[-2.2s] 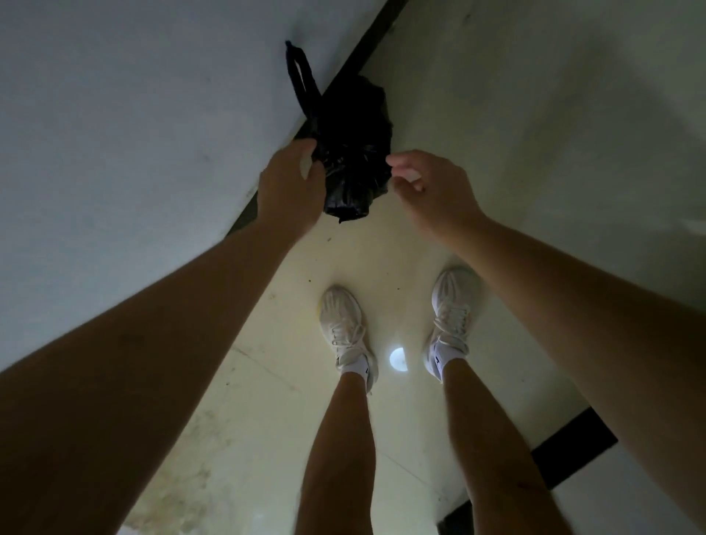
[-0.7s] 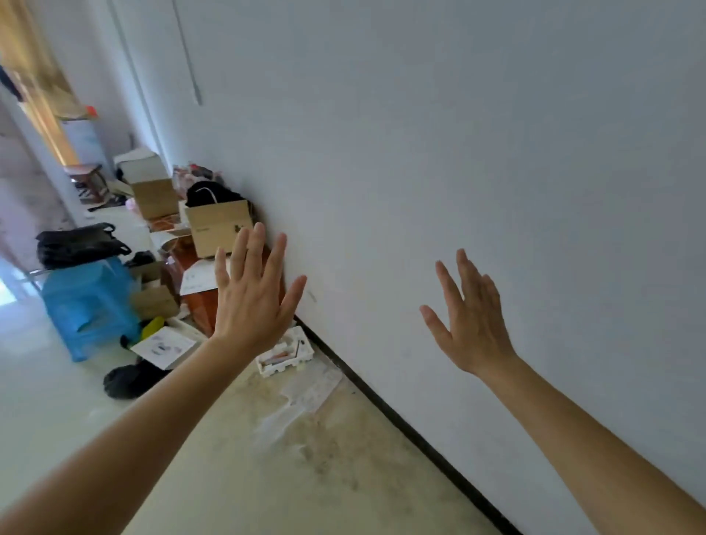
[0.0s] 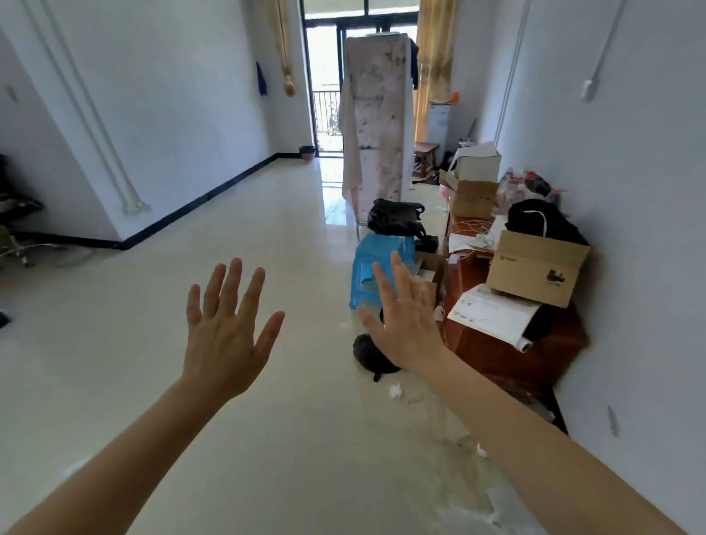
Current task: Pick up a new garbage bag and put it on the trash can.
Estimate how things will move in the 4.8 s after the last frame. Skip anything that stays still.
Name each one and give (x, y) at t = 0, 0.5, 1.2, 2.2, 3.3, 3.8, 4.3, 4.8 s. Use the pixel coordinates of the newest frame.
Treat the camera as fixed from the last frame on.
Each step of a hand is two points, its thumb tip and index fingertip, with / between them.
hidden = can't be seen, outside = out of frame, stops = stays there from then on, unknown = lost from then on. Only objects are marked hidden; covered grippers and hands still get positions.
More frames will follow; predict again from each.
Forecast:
empty black garbage bag: (396, 214) (396, 214) (396, 214) (396, 214) (393, 214) (392, 228) (391, 193) (400, 162)
left hand: (277, 315)/(256, 272) (232, 221)/(220, 201) (295, 149)/(291, 136) (348, 136)/(351, 131) (392, 194)/(399, 195) (387, 208)/(391, 211) (392, 173)/(396, 170) (386, 142)/(395, 144)
right hand: (362, 307)/(378, 263) (287, 227)/(293, 199) (324, 159)/(333, 144) (365, 146)/(374, 138) (395, 201)/(404, 201) (385, 217)/(392, 217) (395, 180)/(398, 178) (385, 154)/(388, 151)

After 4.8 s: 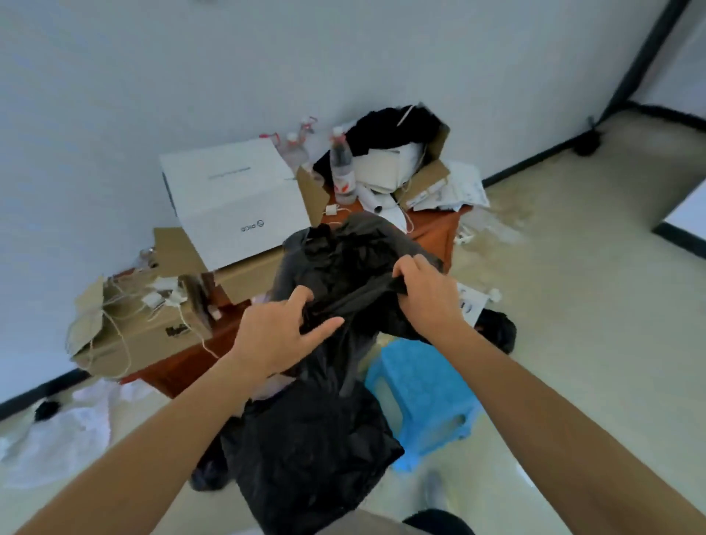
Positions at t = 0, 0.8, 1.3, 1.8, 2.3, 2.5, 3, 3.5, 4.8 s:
empty black garbage bag: (347, 287) (687, 472) outside outside outside outside outside outside outside
left hand: (337, 318)/(308, 301) outside outside outside outside outside outside outside outside
right hand: (403, 290)/(397, 276) outside unknown

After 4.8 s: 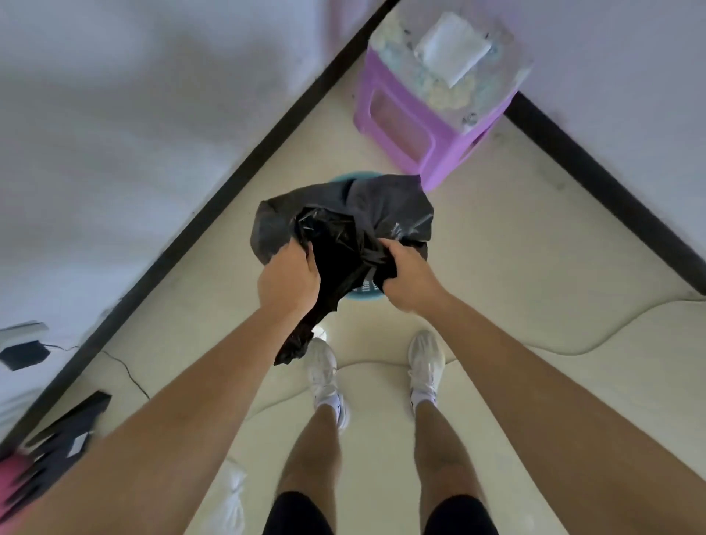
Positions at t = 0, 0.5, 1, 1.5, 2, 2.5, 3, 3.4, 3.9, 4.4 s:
empty black garbage bag: (344, 229) (351, 246) (353, 244) (354, 244) (368, 239) (373, 224) (375, 236) (373, 232) (388, 207) (376, 199)
blue plastic trash can: (359, 237) (359, 237) (359, 237) (359, 237) (359, 237) (359, 237) (373, 256) (369, 247) (381, 220) (375, 213)
left hand: (305, 240)/(300, 247) (337, 272)/(333, 255) (353, 250)/(353, 246) (340, 220)/(346, 212) (332, 190)/(330, 194) (355, 183)/(348, 176) (334, 198)/(337, 202) (349, 191)/(336, 189) (357, 165)/(341, 153) (326, 199)/(313, 202)
right hand: (384, 282)/(376, 243) (407, 265)/(430, 244) (390, 242)/(385, 235) (405, 235)/(399, 226) (415, 216)/(430, 219) (419, 202)/(437, 202) (418, 214)/(414, 221) (425, 204)/(449, 209) (454, 217)/(455, 215) (437, 224)/(423, 224)

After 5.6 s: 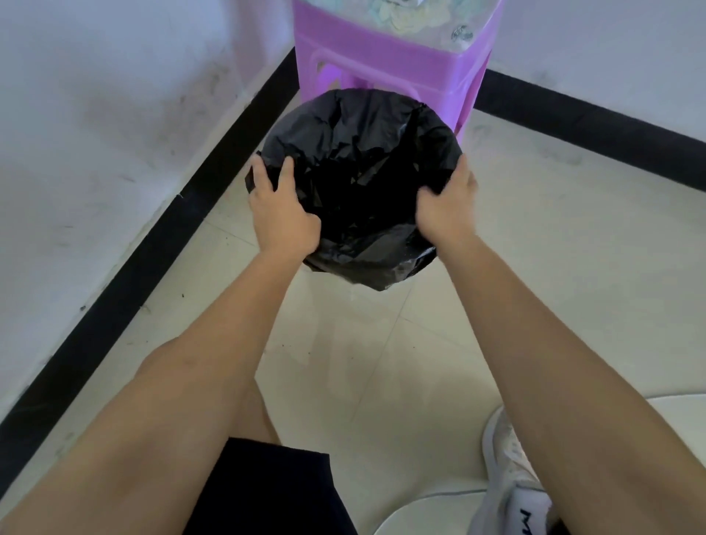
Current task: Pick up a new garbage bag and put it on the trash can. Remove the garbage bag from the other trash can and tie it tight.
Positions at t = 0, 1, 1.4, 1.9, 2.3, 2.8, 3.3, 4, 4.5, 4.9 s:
empty black garbage bag: (359, 188) (351, 279) (350, 258) (359, 227) (367, 211) (440, 3) (440, 3) (440, 3) hidden hidden
blue plastic trash can: (359, 201) (351, 287) (349, 267) (357, 235) (369, 217) outside outside hidden hidden hidden
left hand: (302, 206)/(281, 152) (306, 251)/(319, 227) (274, 238)/(272, 174) (278, 231)/(244, 174) (286, 207)/(256, 173) (268, 98)/(216, 61) unknown
right hand: (433, 189)/(469, 152) (428, 232)/(405, 171) (427, 206)/(411, 153) (447, 234)/(463, 184) (446, 189)/(462, 167) (470, 104)/(527, 32) unknown

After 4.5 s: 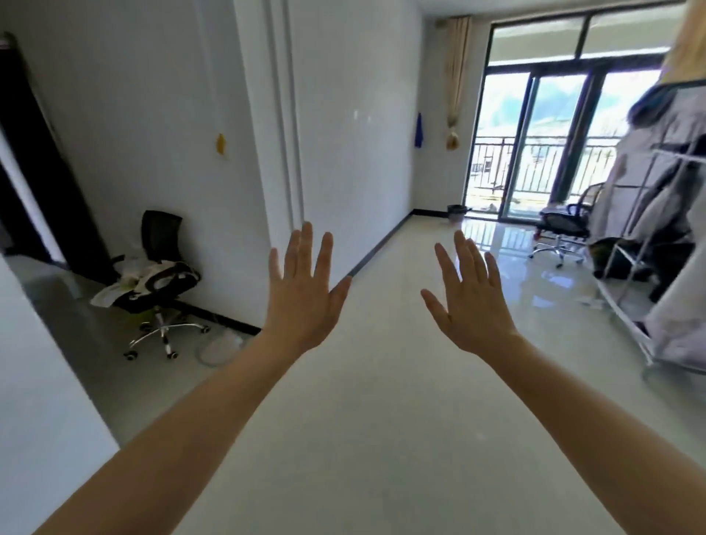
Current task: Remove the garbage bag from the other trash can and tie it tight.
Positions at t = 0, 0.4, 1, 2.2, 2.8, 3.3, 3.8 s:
left hand: (345, 278)/(323, 239) (452, 230)/(439, 202) (523, 182)/(515, 164) (502, 162)/(498, 154) (479, 153)/(475, 147) (481, 154)/(477, 150) (468, 155)/(464, 152)
right hand: (428, 290)/(445, 249) (517, 248)/(534, 218) (575, 193)/(589, 173) (521, 166)/(526, 155) (495, 158)/(498, 150) (494, 159)/(497, 152) (479, 159)/(481, 154)

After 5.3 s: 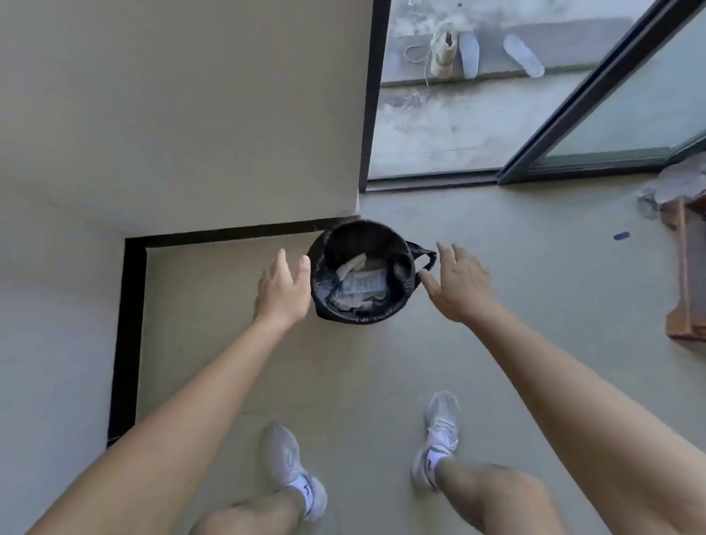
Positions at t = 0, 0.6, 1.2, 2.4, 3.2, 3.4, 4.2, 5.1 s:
black garbage bag with trash: (362, 271) (358, 265) (355, 276) (328, 267) (333, 283) (329, 284) (334, 288) (334, 292)
pink plastic trash can: (362, 278) (358, 269) (332, 287) stops
left hand: (304, 257)/(278, 249) (321, 276)/(335, 276) (363, 254)/(361, 257) (311, 263)/(262, 256) (329, 259)/(327, 260) (311, 247)/(311, 247) (323, 269)/(317, 267) (317, 254)/(313, 274)
right hand: (422, 268)/(442, 242) (388, 261)/(392, 261) (382, 269)/(384, 256) (348, 277)/(364, 232) (349, 265)/(342, 262) (341, 269)/(341, 269) (346, 256)/(340, 258) (334, 280)/(338, 271)

